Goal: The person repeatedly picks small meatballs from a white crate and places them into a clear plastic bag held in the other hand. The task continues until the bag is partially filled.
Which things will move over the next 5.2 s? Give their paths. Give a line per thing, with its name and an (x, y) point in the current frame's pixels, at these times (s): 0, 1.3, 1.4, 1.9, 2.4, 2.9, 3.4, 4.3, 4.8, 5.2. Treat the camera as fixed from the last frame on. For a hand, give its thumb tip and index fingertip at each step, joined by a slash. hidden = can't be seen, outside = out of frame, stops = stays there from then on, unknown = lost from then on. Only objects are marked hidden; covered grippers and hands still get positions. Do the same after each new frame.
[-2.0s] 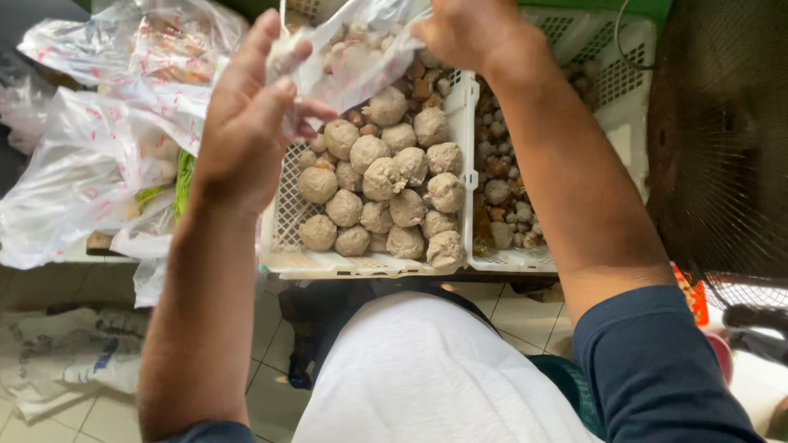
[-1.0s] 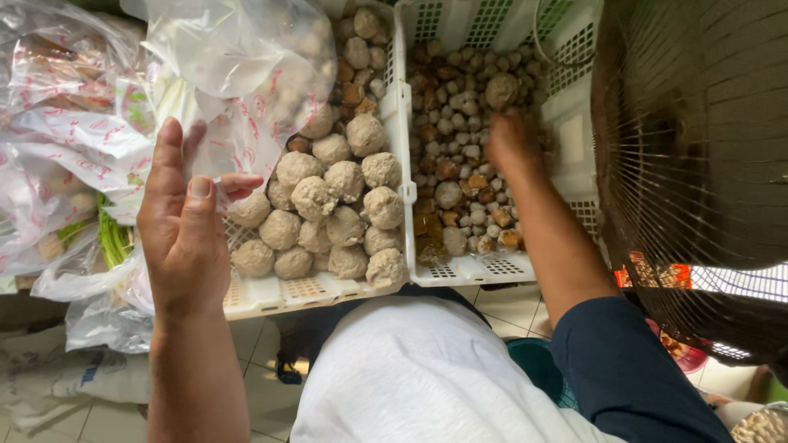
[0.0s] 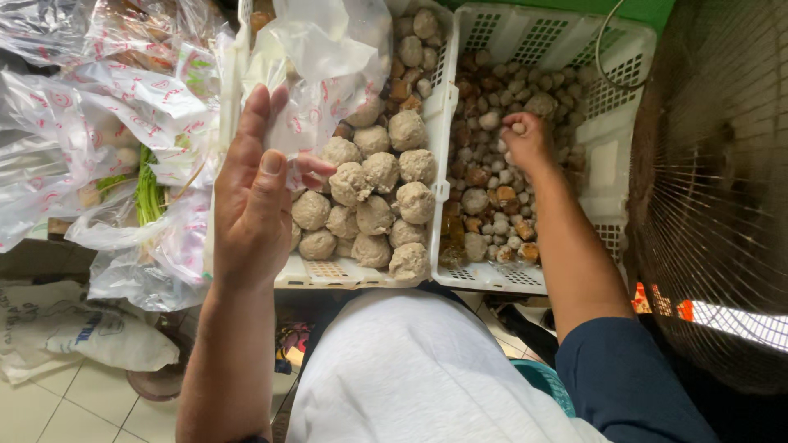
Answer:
clear plastic bag with red print: (320, 68) (314, 67) (315, 68) (324, 76) (335, 72) (331, 78) (332, 74) (316, 73) (318, 74) (318, 81)
handful of small meatballs: (516, 128) (492, 134) (458, 133) hidden hidden hidden hidden hidden hidden hidden
handful of small meatballs: hidden hidden hidden hidden hidden hidden (511, 154) (510, 169) (526, 154) (483, 135)
left hand: (272, 160)/(259, 95) (250, 176)/(226, 104) (257, 183)/(238, 109) (270, 189)/(244, 106) (271, 188)/(250, 104) (274, 188)/(249, 109) (270, 179)/(249, 100) (266, 180)/(244, 99) (264, 184)/(244, 106) (270, 186)/(249, 108)
right hand: (502, 135)/(506, 123) (479, 133)/(482, 125) (450, 137)/(445, 126) (375, 57)/(365, 45) (475, 163)/(483, 129) (471, 170)/(475, 140) (521, 133)/(506, 125) (544, 143)/(513, 132) (519, 140)/(522, 134) (499, 149)/(497, 152)

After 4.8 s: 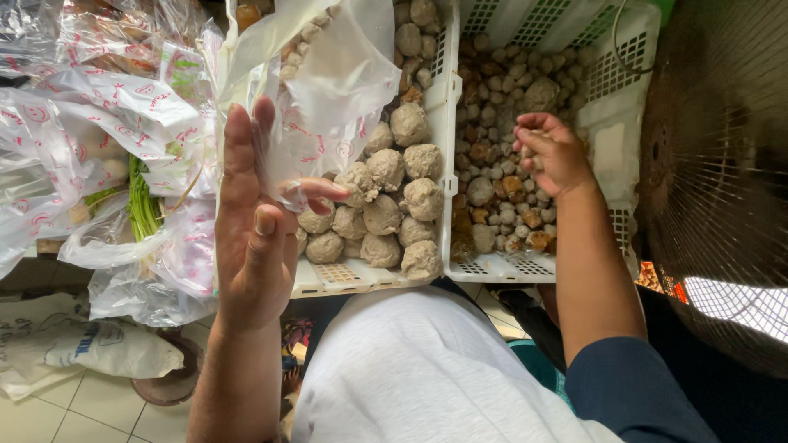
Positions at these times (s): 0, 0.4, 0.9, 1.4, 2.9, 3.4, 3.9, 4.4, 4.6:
clear plastic bag with red print: (320, 84) (320, 91) (295, 78) (311, 81) (348, 73) (332, 79) (320, 85) (330, 74) (331, 64)
handful of small meatballs: (527, 145) (484, 128) (416, 100) (324, 63) hidden hidden hidden hidden hidden
handful of small meatballs: hidden hidden hidden hidden (523, 145) (501, 158) hidden hidden hidden
left hand: (269, 212)/(238, 120) (276, 214)/(243, 122) (261, 223)/(231, 122) (274, 225)/(253, 120) (287, 204)/(261, 106) (291, 203)/(262, 110) (275, 214)/(255, 117) stops
right hand: (520, 131)/(522, 125) (496, 139)/(495, 141) (488, 136)/(490, 131) (282, 55)/(306, 30) (559, 125)/(529, 121) (516, 148)/(506, 131) (354, 45)/(336, 21) (466, 130)/(478, 96) (454, 122)/(474, 93)

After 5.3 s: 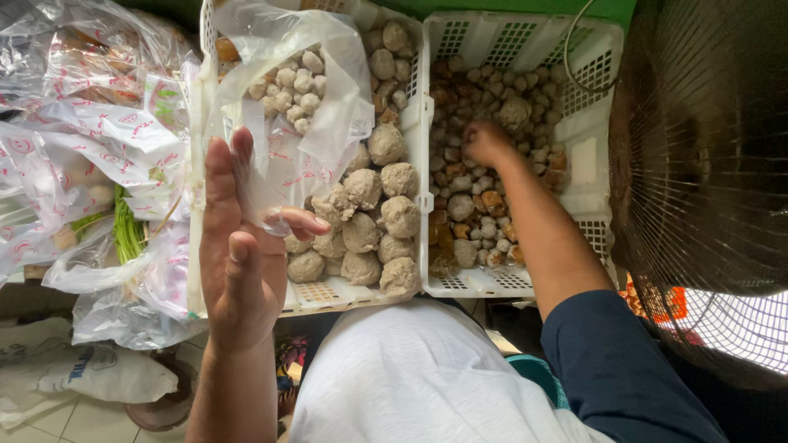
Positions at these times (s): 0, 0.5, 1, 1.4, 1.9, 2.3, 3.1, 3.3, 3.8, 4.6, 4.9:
clear plastic bag with red print: (293, 108) (308, 98) (288, 113) (276, 124) (298, 98) stops
handful of small meatballs: (473, 137) (519, 160) (412, 165) hidden hidden hidden hidden hidden hidden hidden hidden
left hand: (235, 242)/(218, 148) (244, 227)/(234, 132) (249, 240)/(237, 147) (237, 251)/(229, 151) (226, 243)/(220, 148) (226, 239)/(212, 145) (225, 244)/(210, 147) (223, 244)/(209, 148) (226, 246)/(213, 146) (231, 241)/(217, 146) (232, 237)/(220, 144)
right hand: (466, 150)/(467, 143) (552, 145)/(523, 126) (428, 160)/(411, 150) (309, 79)/(291, 65) (459, 177)/(457, 160) (458, 175)/(460, 159) (454, 184)/(450, 160) (483, 157)/(483, 130) (474, 187)/(476, 178) (458, 168)/(445, 152) (514, 127)/(487, 126)

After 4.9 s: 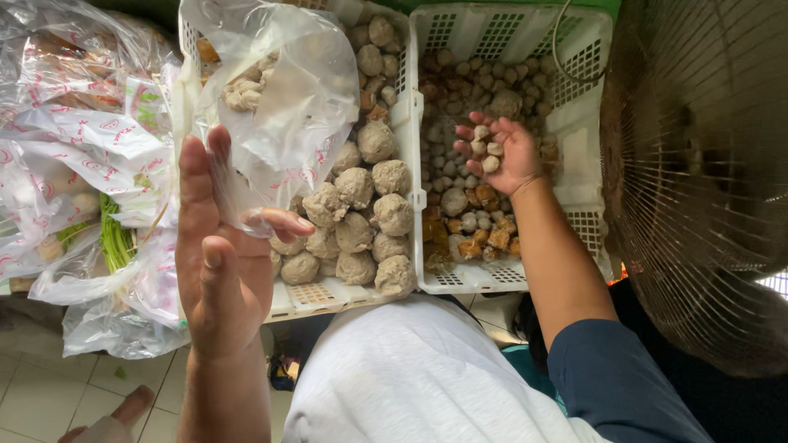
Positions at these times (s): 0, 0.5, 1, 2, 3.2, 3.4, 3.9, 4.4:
clear plastic bag with red print: (273, 105) (274, 109) (264, 110) (270, 110) (263, 118) (261, 113) (272, 105) (271, 123)
handful of small meatballs: (486, 148) (481, 143) hidden hidden (339, 184) (403, 166) (480, 178) hidden
left hand: (210, 246)/(196, 149) (210, 247)/(197, 151) (204, 256)/(191, 158) (210, 253)/(198, 158) (209, 255)/(204, 157) (216, 257)/(206, 155) (223, 251)/(217, 152) (216, 255)/(206, 156)
right hand: (504, 119)/(477, 118) (471, 124)/(474, 124) (448, 124)/(441, 131) (461, 140)/(462, 138) (346, 173)/(331, 164) (421, 154)/(404, 148) (469, 161)/(463, 162) (323, 53)/(328, 46)

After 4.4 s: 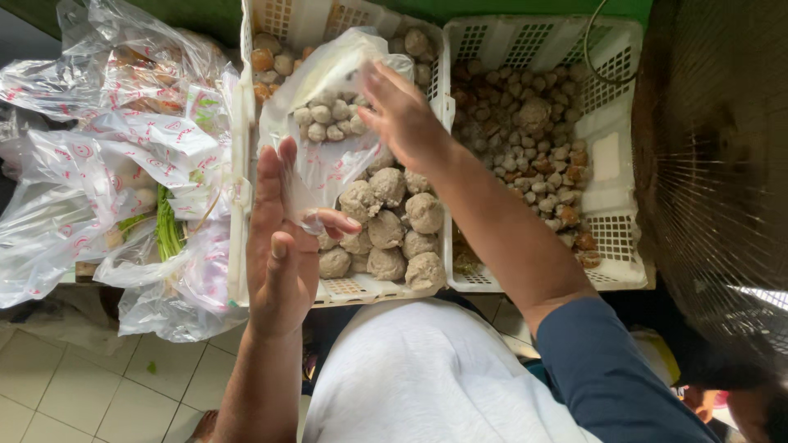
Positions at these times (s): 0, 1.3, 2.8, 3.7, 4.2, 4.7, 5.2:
clear plastic bag with red print: (326, 123) (347, 107) (323, 103) (357, 103) (352, 110) (363, 114) (358, 115)
handful of small meatballs: hidden hidden hidden hidden hidden (521, 133) (536, 158)
left hand: (276, 239)/(265, 153) (298, 233)/(279, 150) (287, 243)/(285, 147) (295, 231)/(282, 142) (293, 240)/(277, 148) (297, 230)/(290, 135) (293, 226)/(288, 135)
right hand: (367, 63)/(367, 58) (467, 172)/(448, 164) (375, 147)/(345, 158) (499, 97)/(503, 76) (493, 125)/(493, 112) (522, 123)/(519, 113) (535, 144)/(529, 137)

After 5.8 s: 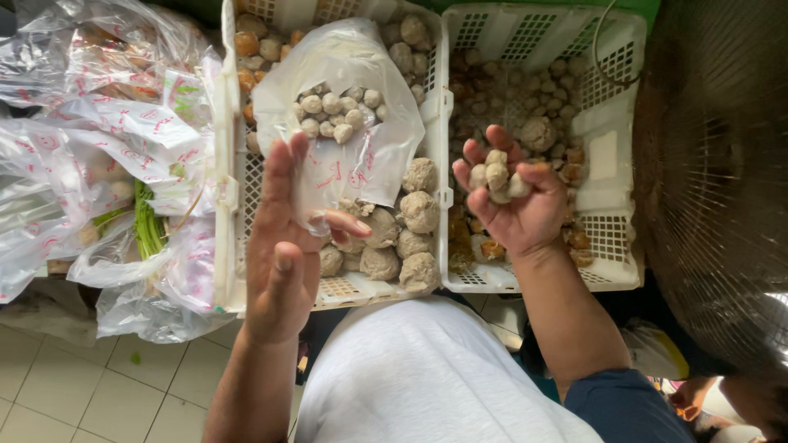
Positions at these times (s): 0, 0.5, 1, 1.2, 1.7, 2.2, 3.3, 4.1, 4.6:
clear plastic bag with red print: (335, 121) (322, 122) (359, 114) (360, 111) (356, 111) (364, 110) (315, 100) (366, 108) (362, 109)
large grey meatball: (537, 133) (537, 133) (551, 131) (493, 111) stops
handful of small meatballs: (497, 177) (351, 108) hidden hidden hidden hidden hidden hidden hidden
handful of small meatballs: hidden hidden hidden hidden hidden (548, 134) (347, 131) hidden hidden
left hand: (282, 250)/(278, 142) (284, 250)/(286, 145) (275, 265)/(271, 156) (280, 266)/(271, 152) (287, 257)/(272, 154) (288, 247)/(286, 138) (286, 259)/(291, 156) (278, 255)/(278, 144) (278, 254)/(278, 146)
right hand: (523, 166)/(494, 133) (359, 75)/(343, 63) (559, 119)/(569, 110) (547, 105)/(547, 119) (518, 120)/(527, 93) (563, 124)/(555, 113) (366, 94)/(330, 107) (512, 127)/(537, 95) (546, 107)/(541, 104)

